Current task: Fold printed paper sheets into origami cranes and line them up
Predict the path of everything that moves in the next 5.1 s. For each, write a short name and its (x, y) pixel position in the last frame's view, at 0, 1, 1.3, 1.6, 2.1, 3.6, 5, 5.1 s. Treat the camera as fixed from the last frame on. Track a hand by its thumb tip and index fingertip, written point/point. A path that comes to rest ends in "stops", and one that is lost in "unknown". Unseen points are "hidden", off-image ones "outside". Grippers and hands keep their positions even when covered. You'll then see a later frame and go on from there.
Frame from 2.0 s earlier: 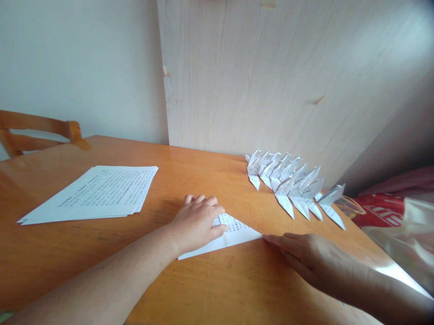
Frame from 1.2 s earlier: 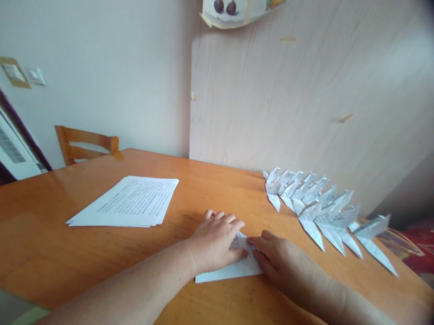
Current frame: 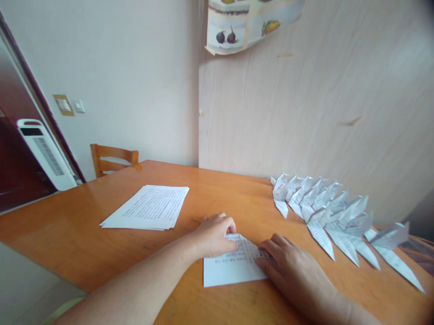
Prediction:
partly folded printed paper sheet: (236, 264) (235, 274) (238, 278) (240, 283) (240, 288) (245, 290) (243, 260) (245, 257)
left hand: (236, 246)/(234, 236) (234, 248)/(232, 243) (240, 246)/(238, 244) (239, 246)/(241, 247) (238, 250)/(241, 254) (249, 252)/(245, 253) (240, 228)/(233, 230) (240, 227)/(233, 229)
right hand: (264, 258)/(263, 260) (266, 264)/(270, 262) (259, 256)/(263, 269) (257, 258)/(265, 273) (256, 262)/(265, 276) (272, 264)/(271, 266) (296, 229)/(290, 230) (298, 221)/(287, 223)

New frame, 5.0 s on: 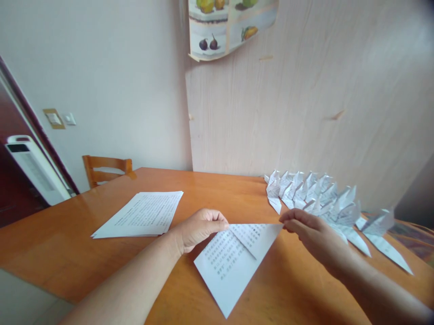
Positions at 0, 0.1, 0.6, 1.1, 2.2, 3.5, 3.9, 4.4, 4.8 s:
partly folded printed paper sheet: (235, 259) (237, 256) (235, 255) (237, 254) (245, 234) (248, 274) stops
left hand: (231, 227)/(225, 230) (231, 226)/(225, 229) (230, 223)/(228, 229) (227, 221)/(228, 230) (225, 206)/(231, 223) (233, 250)/(232, 252) (229, 243)/(231, 243) (233, 258)/(236, 253) (238, 261)/(235, 253)
right hand: (286, 223)/(281, 225) (287, 215)/(278, 218) (272, 221)/(275, 236) (274, 221)/(276, 237) (275, 233)/(262, 223) (265, 237)/(262, 239) (267, 243)/(270, 248) (265, 243)/(268, 248) (266, 238)/(267, 247)

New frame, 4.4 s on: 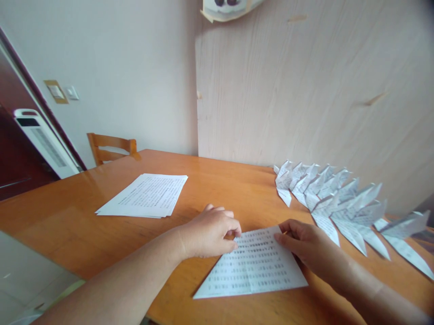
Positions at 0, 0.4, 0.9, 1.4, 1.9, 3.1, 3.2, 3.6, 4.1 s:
partly folded printed paper sheet: (254, 266) (254, 266) (238, 272) stops
right hand: (273, 235)/(275, 241) (275, 230)/(274, 239) (274, 268)/(254, 268) (268, 279)/(254, 281) (269, 279)/(253, 279) (271, 282)/(252, 282) (269, 281)/(251, 281) (270, 286)/(252, 282) (270, 288)/(253, 282)

